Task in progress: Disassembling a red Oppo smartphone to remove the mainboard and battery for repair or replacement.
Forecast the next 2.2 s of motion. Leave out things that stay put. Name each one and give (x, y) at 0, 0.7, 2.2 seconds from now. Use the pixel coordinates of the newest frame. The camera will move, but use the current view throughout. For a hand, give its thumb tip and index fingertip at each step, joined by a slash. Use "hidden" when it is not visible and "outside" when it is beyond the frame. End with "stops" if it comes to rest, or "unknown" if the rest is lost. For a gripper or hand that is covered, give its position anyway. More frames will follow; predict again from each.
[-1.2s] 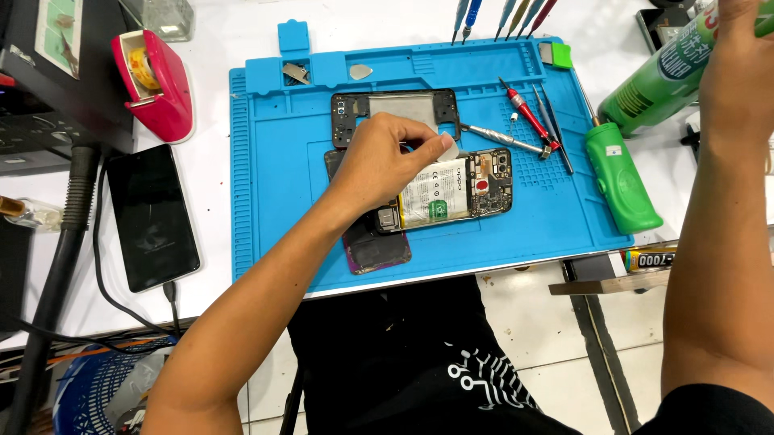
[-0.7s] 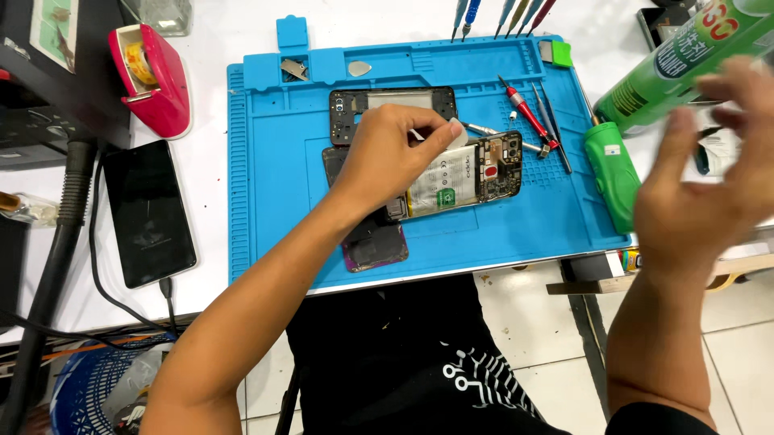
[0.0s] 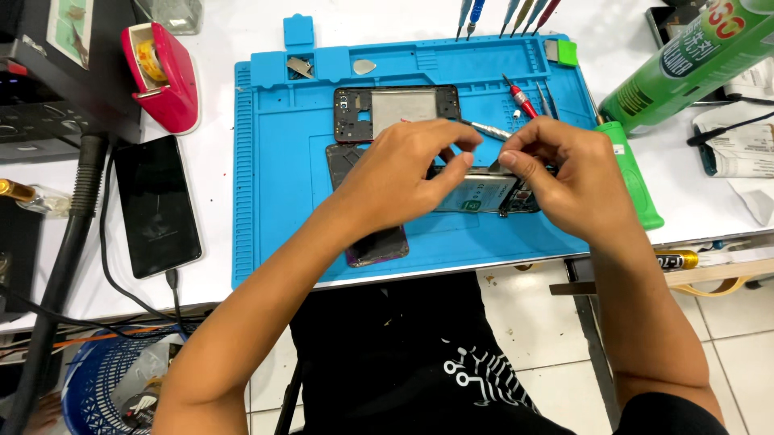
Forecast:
silver phone battery: (467, 193) (476, 193) (476, 221)
left hand: (472, 169)/(484, 163) (449, 191)/(466, 177) (463, 222)/(457, 234)
right hand: (501, 153)/(506, 157) (501, 154)/(504, 159) (478, 141)/(478, 144)

